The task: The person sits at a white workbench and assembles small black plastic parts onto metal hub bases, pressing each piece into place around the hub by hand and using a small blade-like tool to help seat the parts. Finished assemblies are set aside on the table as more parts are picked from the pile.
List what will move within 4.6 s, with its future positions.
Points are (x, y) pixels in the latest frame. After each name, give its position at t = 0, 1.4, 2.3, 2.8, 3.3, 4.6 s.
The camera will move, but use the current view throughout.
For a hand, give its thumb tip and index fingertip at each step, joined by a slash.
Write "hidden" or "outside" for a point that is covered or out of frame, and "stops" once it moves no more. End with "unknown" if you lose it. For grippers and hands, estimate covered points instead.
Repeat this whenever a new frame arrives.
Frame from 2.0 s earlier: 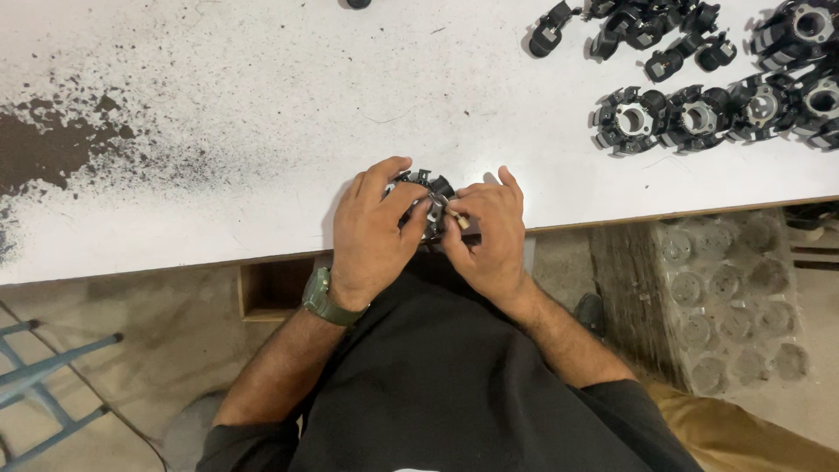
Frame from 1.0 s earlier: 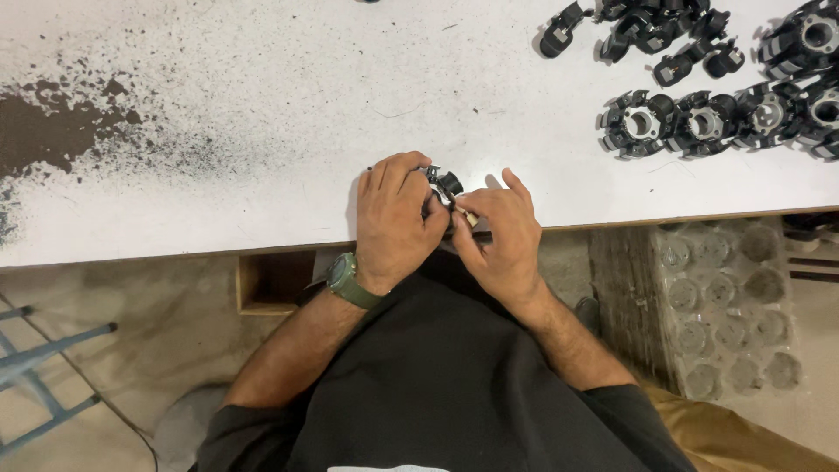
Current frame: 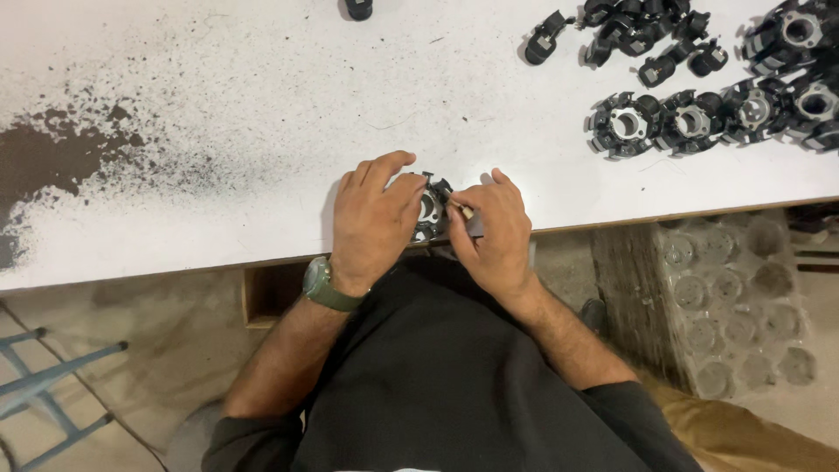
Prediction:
black stator ring with metal hub: (419, 208) (429, 213) (430, 212) (442, 213) (638, 113) (716, 104)
small blade with taped grip: (465, 211) (459, 219) (461, 211) (497, 149) stops
black stator ring with metal hub: (752, 109) (752, 109) (752, 109) (752, 109) (752, 109) (803, 112)
left hand: (421, 194)/(421, 179) (414, 200)/(412, 189) (404, 203)/(400, 200) (338, 181)/(325, 166) (342, 183)/(328, 170) (337, 185)/(320, 161)
right hand: (454, 210)/(457, 197) (444, 216)/(447, 203) (451, 206)/(454, 195) (427, 259)/(446, 227) (597, 135)/(637, 121) (707, 151)/(735, 130)

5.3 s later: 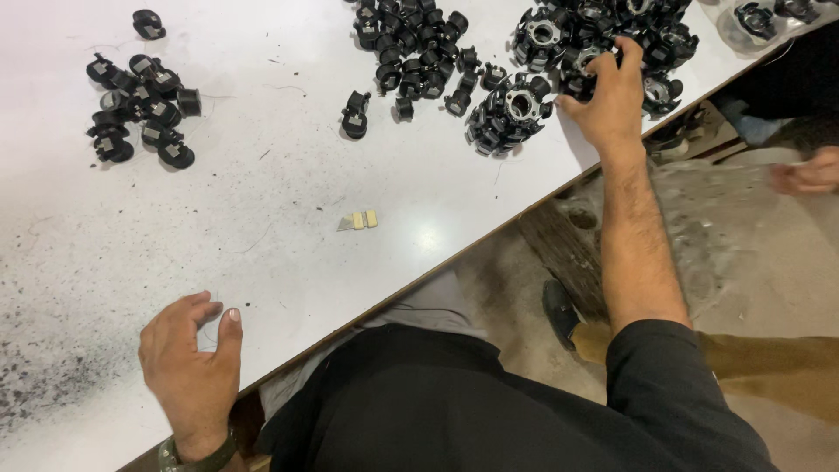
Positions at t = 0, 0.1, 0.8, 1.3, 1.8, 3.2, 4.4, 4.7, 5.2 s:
small blade with taped grip: (359, 220) (359, 220) (359, 220) (359, 220) (359, 220) (359, 220) (334, 306) (383, 239) (328, 277)
black stator ring with metal hub: (590, 66) (592, 64) (629, 50) (629, 50) hidden hidden hidden hidden hidden
black stator ring with metal hub: (659, 93) (659, 93) (662, 96) (699, 47) (617, 2) hidden hidden hidden hidden
small black plastic bobbin: hidden hidden hidden hidden hidden outside outside (164, 273) (323, 317)
left hand: (233, 318)/(215, 308) (234, 318)/(217, 310) (234, 319)/(219, 316) (235, 318)/(219, 314) (237, 319)/(220, 311) (253, 303)/(224, 285) outside (196, 270)/(175, 254) (313, 296)/(332, 302)
right hand: (555, 100)/(589, 69) (561, 92)/(596, 66) (652, 98)/(677, 71) (667, 90)/(697, 62) (568, 28)/outside (436, 201)/(450, 159) (334, 316)/(332, 301) (397, 251)/(391, 249) (347, 321)/(328, 293)

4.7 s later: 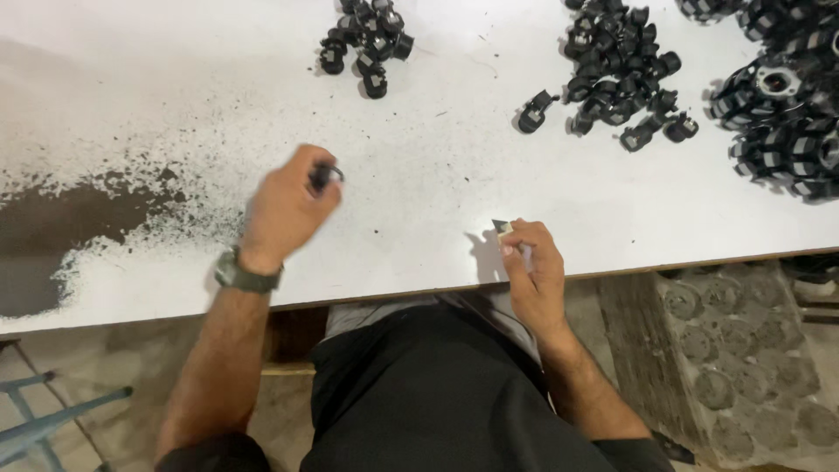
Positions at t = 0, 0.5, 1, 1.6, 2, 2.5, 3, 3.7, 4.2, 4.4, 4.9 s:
small blade with taped grip: (505, 231) (445, 240) (458, 238) (448, 277) (451, 286) (451, 289) (447, 292) (476, 240) (465, 241) (463, 242) (459, 246)
small black plastic bobbin: (324, 176) (433, 271) (436, 256) (435, 255) (436, 256) (436, 257) (432, 257) (432, 255) (439, 259) stops
left hand: (339, 185)/(329, 166) (423, 251)/(432, 264) (434, 277)/(422, 265) (423, 274)/(420, 260) (422, 275)/(419, 263) (427, 277)/(427, 273) (422, 274)/(421, 266) (416, 268)/(414, 249) (422, 248)/(421, 246) (419, 268)/(417, 249) (421, 276)/(422, 268)
right hand: (508, 248)/(505, 243) (438, 286)/(438, 254) (439, 276)/(447, 249) (446, 287)/(450, 272) (443, 286)/(448, 276) (442, 286)/(446, 278) (441, 293)/(443, 290) (463, 276)/(469, 248) (436, 278)/(448, 257) stops

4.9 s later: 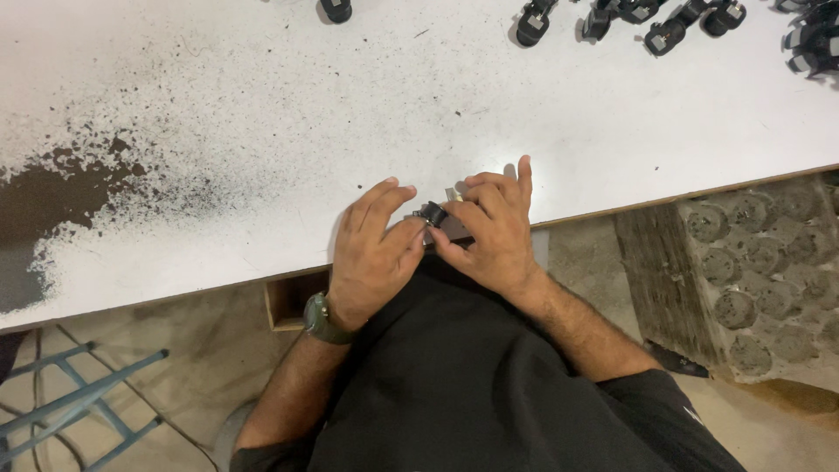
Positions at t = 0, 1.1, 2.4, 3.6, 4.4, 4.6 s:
small blade with taped grip: (456, 193) (459, 243) (539, 140) (467, 190) (461, 240) (462, 241)
small black plastic bobbin: hidden (132, 170) (126, 181) (447, 210) stops
left hand: (417, 230)/(416, 222) (424, 228)/(417, 225) (150, 195)/(114, 158) (434, 225)/(435, 213) (431, 230)/(429, 228) (433, 228)/(432, 230)
right hand: (434, 231)/(446, 210) (450, 240)/(452, 229) (541, 150)/(549, 131) (448, 227)/(460, 203) (453, 238)/(453, 232) (453, 239)/(452, 230)

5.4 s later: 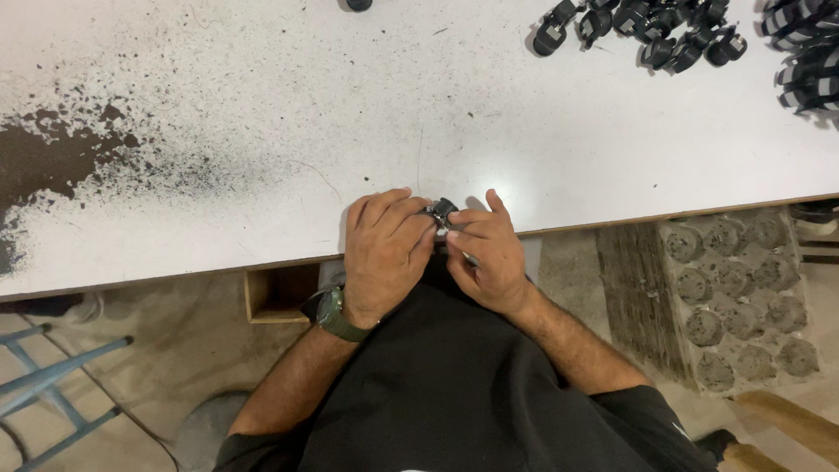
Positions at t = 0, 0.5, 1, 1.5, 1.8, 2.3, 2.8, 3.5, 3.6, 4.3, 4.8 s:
small blade with taped grip: (455, 244) (477, 206) (457, 203) (461, 202) (461, 204) (467, 193) (466, 245) (520, 192) (576, 141) (462, 197) (456, 193)
small black plastic bobbin: (443, 211) (440, 207) (438, 222) (440, 218) (442, 222) (443, 218) (452, 220) (498, 160) hidden hidden hidden
left hand: (431, 229)/(431, 218) (406, 225)/(403, 204) (428, 213)/(428, 208) (413, 230)/(415, 222) (431, 224)/(429, 214) (423, 226)/(418, 222) (436, 229)/(430, 228) (424, 232)/(423, 226) (371, 221)/(370, 208) outside (274, 1)/outside
right hand: (452, 241)/(451, 237) (475, 224)/(462, 212) (437, 238)/(446, 212) (435, 235)/(451, 210) (433, 237)/(449, 212) (445, 236)/(458, 207) (459, 244)/(462, 235) (503, 190)/(504, 179) (567, 149)/(575, 133) (467, 209)/(463, 192) (465, 214)/(457, 198)

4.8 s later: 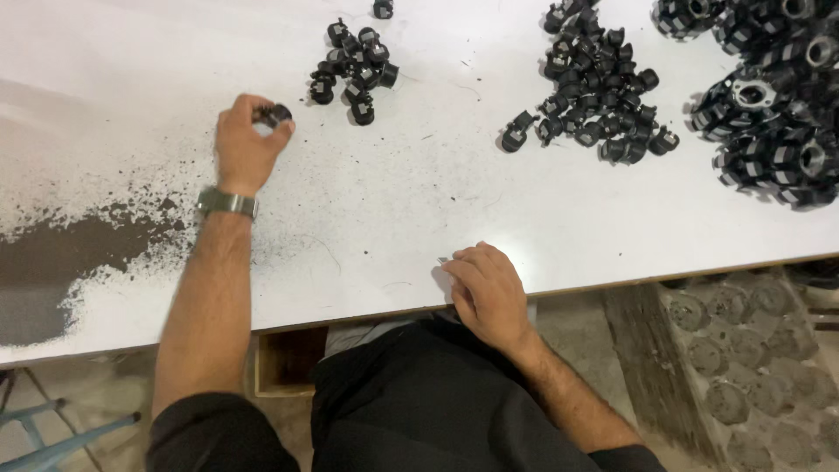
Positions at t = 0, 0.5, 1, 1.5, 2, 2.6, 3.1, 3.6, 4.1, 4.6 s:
small blade with taped grip: (447, 264) (450, 253) (436, 254) (449, 291) (447, 308) (446, 309) (439, 302) (461, 256) (443, 270) (446, 271)
small black plastic bobbin: (274, 115) (412, 269) (418, 272) (429, 278) (430, 278) (430, 278) (429, 280) (428, 279) (426, 292) (429, 290)
left hand: (302, 119)/(281, 101) (426, 286)/(405, 263) (405, 288)/(412, 272) (418, 292)/(413, 283) (418, 298)/(417, 291) (417, 295)/(415, 286) (419, 297)/(418, 287) (406, 291)/(406, 266) (415, 287)/(413, 277) (407, 302)/(404, 293)
right hand: (456, 281)/(448, 267) (441, 300)/(442, 263) (420, 291)/(426, 261) (444, 304)/(443, 292) (440, 305)/(439, 297) (442, 307)/(442, 303) (439, 303)/(435, 301) (446, 297)/(450, 272) (430, 306)/(434, 285) (429, 302)/(438, 284)

